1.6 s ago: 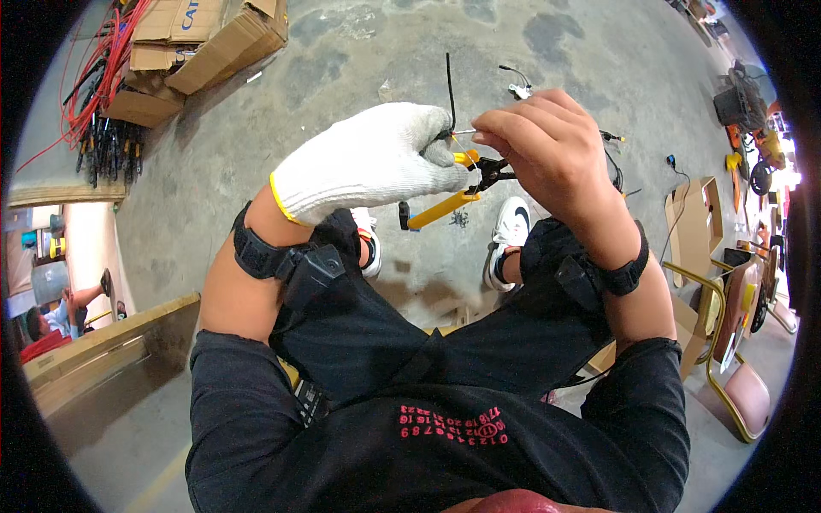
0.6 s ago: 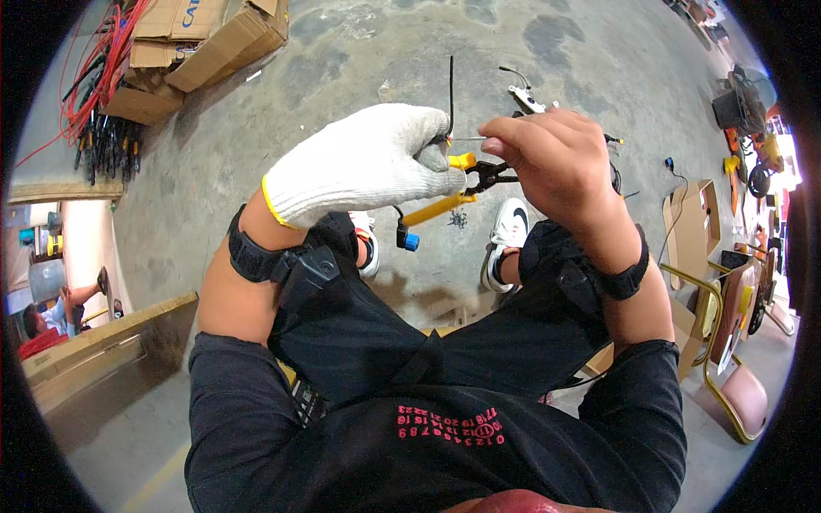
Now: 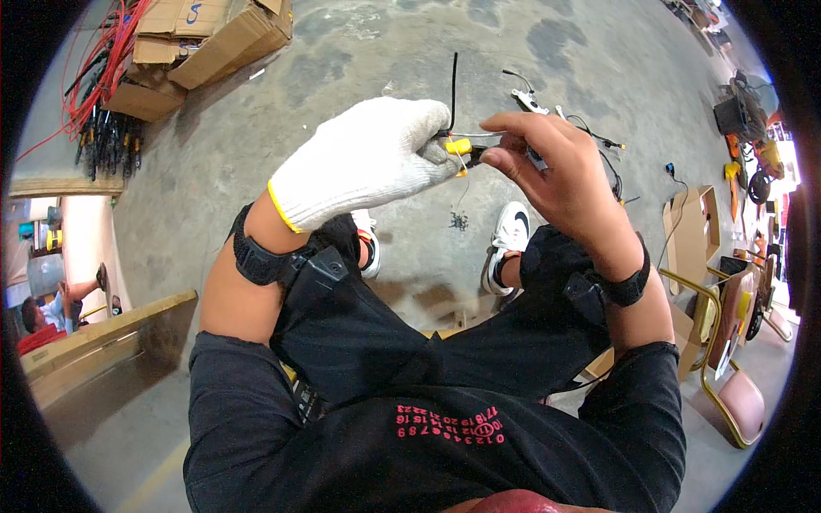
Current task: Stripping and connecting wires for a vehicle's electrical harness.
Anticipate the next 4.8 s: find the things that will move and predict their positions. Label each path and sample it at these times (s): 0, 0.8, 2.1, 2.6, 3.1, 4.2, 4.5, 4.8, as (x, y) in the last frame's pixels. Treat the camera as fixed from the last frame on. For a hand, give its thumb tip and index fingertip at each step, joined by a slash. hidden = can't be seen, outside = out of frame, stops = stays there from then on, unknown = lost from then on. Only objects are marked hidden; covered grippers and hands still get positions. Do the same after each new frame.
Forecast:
yellow-handled wire stripper: (467, 153) (469, 123) (466, 125) (472, 137) (463, 133) (458, 120) (452, 121) (459, 130)
black cable with blue connector: (445, 133) (450, 137) (441, 125) (445, 138) (436, 126) (441, 121) (425, 113) (431, 122)
left hand: (445, 162)/(424, 140) (438, 147)/(430, 129) (443, 142)/(425, 125) (446, 154)/(428, 130) (435, 150)/(413, 124) (439, 131)/(420, 117) (432, 134)/(407, 122) (438, 145)/(412, 128)
right hand: (490, 151)/(489, 128) (509, 142)/(503, 177) (494, 145)/(500, 143) (504, 143)/(508, 171) (503, 146)/(503, 98) (506, 112)/(499, 147) (501, 124)/(512, 97) (502, 126)/(517, 119)

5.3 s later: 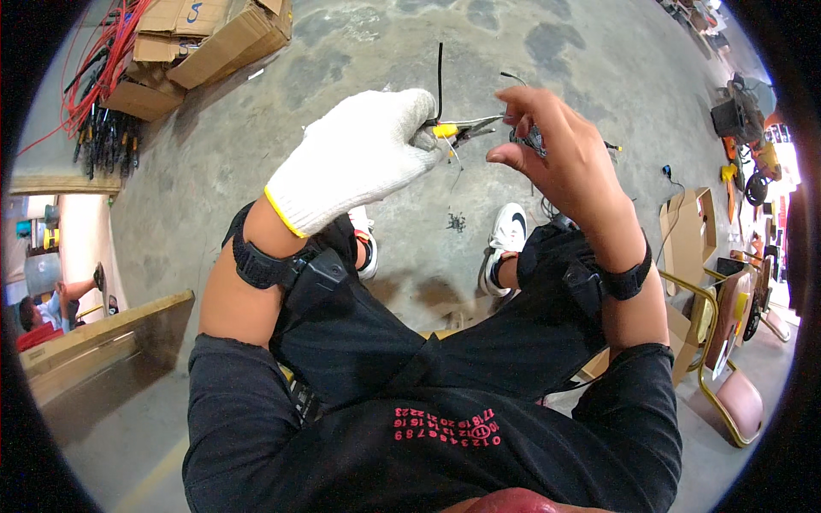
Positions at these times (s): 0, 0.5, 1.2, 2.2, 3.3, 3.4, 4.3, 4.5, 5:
yellow-handled wire stripper: (457, 132) (477, 177) (474, 151) (467, 137) (480, 160) (481, 157) (470, 136) (471, 147) (466, 119)
black cable with blue connector: (432, 123) (439, 140) (447, 135) (441, 129) (446, 137) (446, 136) (436, 124) (437, 130) (438, 122)
left hand: (437, 145)/(411, 131) (448, 181)/(426, 160) (458, 165)/(428, 147) (446, 152)/(423, 133) (451, 173)/(432, 149) (454, 170)/(433, 147) (449, 146)/(419, 129) (449, 152)/(418, 134) (449, 139)/(417, 122)
right hand: (498, 132)/(510, 107) (510, 170)/(518, 131) (506, 130)/(514, 147) (509, 135)/(502, 164) (515, 149)/(530, 141) (515, 141)/(529, 135) (505, 131)/(514, 110) (508, 147)/(519, 138) (514, 119)/(504, 154)

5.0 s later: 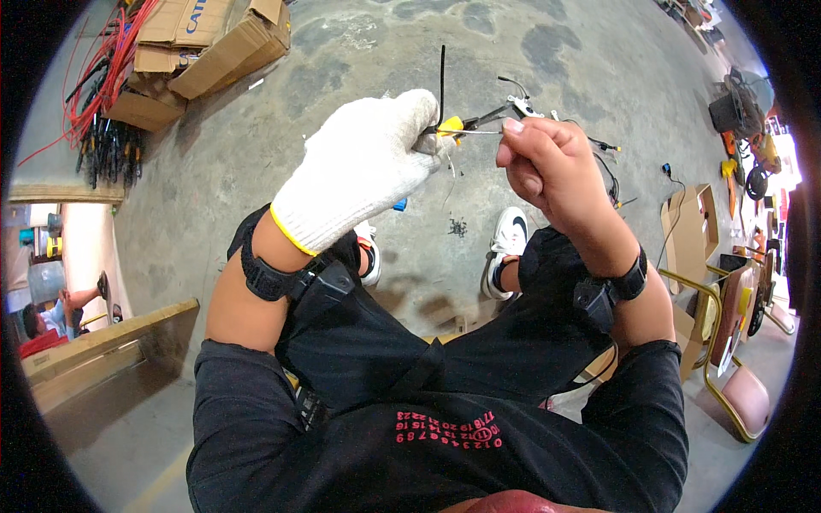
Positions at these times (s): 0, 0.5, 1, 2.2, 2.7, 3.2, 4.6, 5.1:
yellow-handled wire stripper: (460, 126) (449, 119) (469, 145) (472, 149) (461, 143) (467, 154) (465, 153) (462, 159)
black cable with blue connector: (434, 130) (423, 127) (449, 147) (458, 158) (447, 148) (455, 163) (442, 146) (439, 147)
left hand: (445, 146)/(413, 131) (433, 138)/(404, 124) (450, 169)/(427, 152) (452, 171)/(434, 153) (438, 164)/(423, 145) (447, 176)/(434, 156) (448, 168)/(424, 149) (444, 171)/(423, 151)
right hand: (508, 124)/(499, 160) (507, 124)/(522, 93) (478, 162)/(480, 154) (477, 161)/(469, 183) (476, 172)/(480, 149) (478, 163)/(471, 183) (482, 159)/(480, 135) (485, 160)/(481, 138)

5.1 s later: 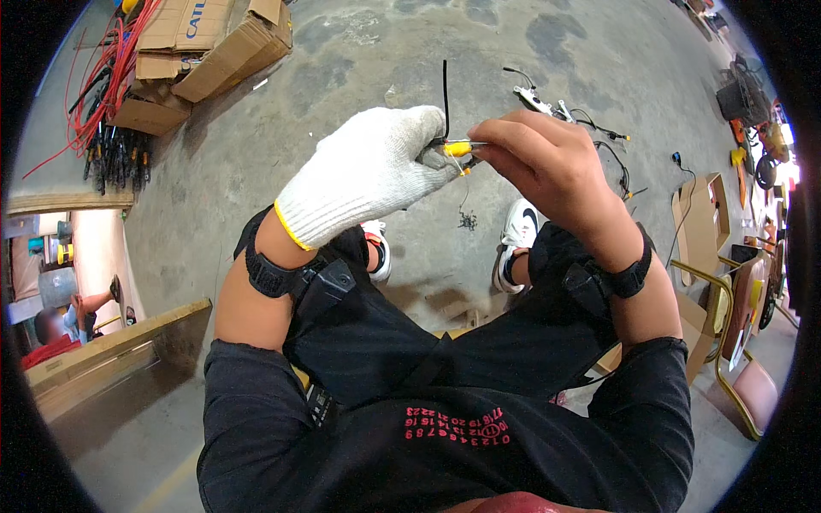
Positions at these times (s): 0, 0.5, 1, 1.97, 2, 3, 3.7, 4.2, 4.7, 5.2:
yellow-handled wire stripper: (464, 153) (468, 142) (461, 141) (454, 137) (454, 137) (460, 105) (547, 60) (616, 68) (571, 70) (582, 61)
black cable with blue connector: (440, 141) (447, 146) (434, 134) (428, 130) (427, 130) (403, 96) (409, 77) (439, 110) (476, 154) (480, 157)
left hand: (447, 165)/(425, 146) (443, 160)/(427, 146) (450, 155)/(416, 138) (437, 154)/(406, 136) (438, 155)/(406, 137) (446, 117)/(415, 113) (448, 76)/(455, 92) (474, 127)/(480, 127) (490, 175)/(499, 163) (497, 181)/(500, 169)
right hand: (488, 153)/(482, 131) (493, 159)/(490, 169) (499, 146)/(497, 118) (498, 143)/(505, 121) (499, 142)/(506, 121) (485, 148)/(479, 164) (549, 71)/(547, 114) (619, 52)/(587, 84) (534, 88)/(554, 107) (538, 91)/(575, 109)

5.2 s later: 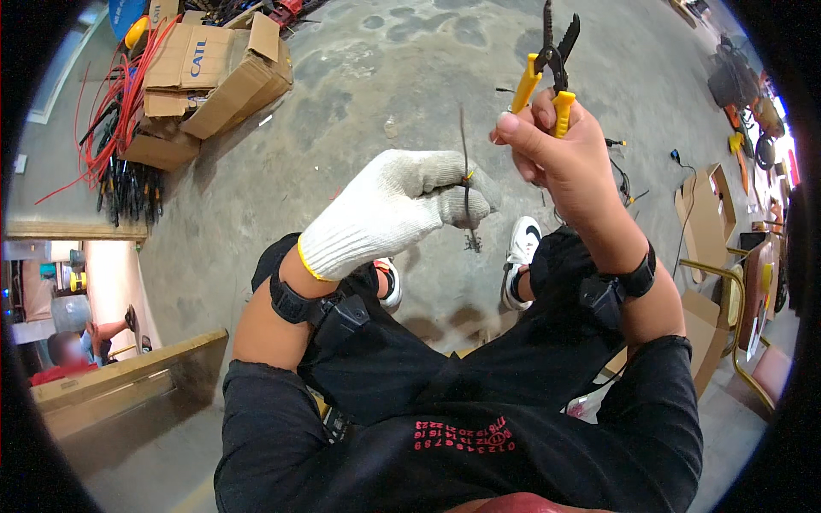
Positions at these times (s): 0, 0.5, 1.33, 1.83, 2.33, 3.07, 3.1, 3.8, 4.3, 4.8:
yellow-handled wire stripper: (548, 80) (543, 80) (514, 87) (540, 83) (521, 91) (518, 110) (514, 108) (480, 136) (474, 145) (475, 156)
black cable with blue connector: (463, 183) (467, 191) (488, 215) (400, 169) (284, 98) (399, 113) (400, 113) (417, 123) (423, 126) (433, 136)
left hand: (479, 204)/(483, 193) (473, 213)/(478, 194) (466, 248)/(493, 217) (431, 239)/(453, 174) (265, 162)/(361, 85) (404, 135)/(417, 108) (404, 135)/(417, 108) (425, 138)/(434, 125) (435, 141)/(437, 127) (430, 156)/(435, 143)
right hand: (507, 116)/(548, 126) (503, 137)/(546, 130) (498, 129)/(527, 133) (510, 105)/(536, 130) (488, 119)/(518, 134) (510, 129)/(520, 110) (511, 129)/(523, 106) (507, 163)/(468, 122) (489, 180)/(464, 129) (490, 192)/(467, 131)

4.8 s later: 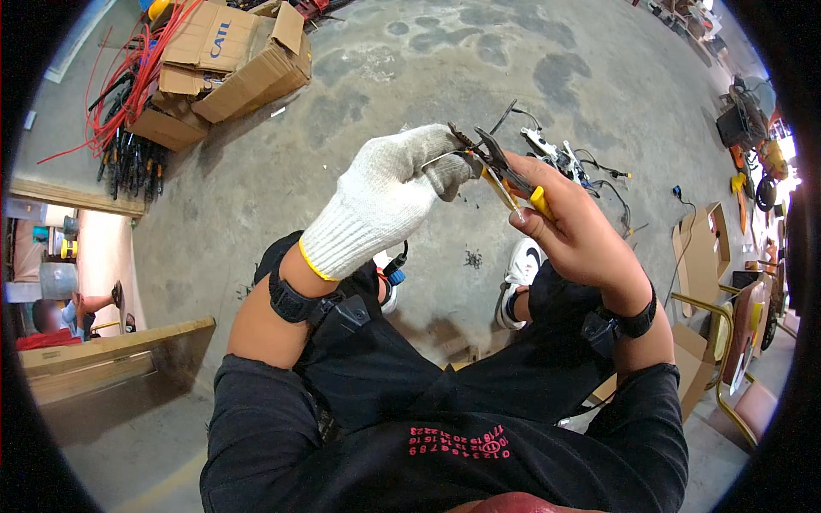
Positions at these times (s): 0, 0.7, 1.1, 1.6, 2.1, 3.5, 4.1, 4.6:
yellow-handled wire stripper: (504, 177) (501, 180) (506, 185) (510, 189) (505, 315) (529, 257) (514, 284) (517, 283)
black cable with blue connector: (464, 151) (459, 150) (460, 156) (461, 157) (467, 303) (447, 258) (452, 290) (443, 290)
left hand: (460, 171)/(464, 158) (453, 169)/(456, 156) (450, 169)/(450, 159) (449, 173)/(450, 158) (466, 322)/(468, 317) (440, 270)/(439, 279) (457, 294)/(444, 307) (435, 291)/(431, 313)
right hand: (514, 213)/(500, 151) (505, 218)/(491, 160) (510, 218)/(495, 156) (511, 223)/(493, 164) (499, 341)/(505, 316) (527, 287)/(493, 241) (532, 296)/(468, 248) (524, 300)/(472, 256)

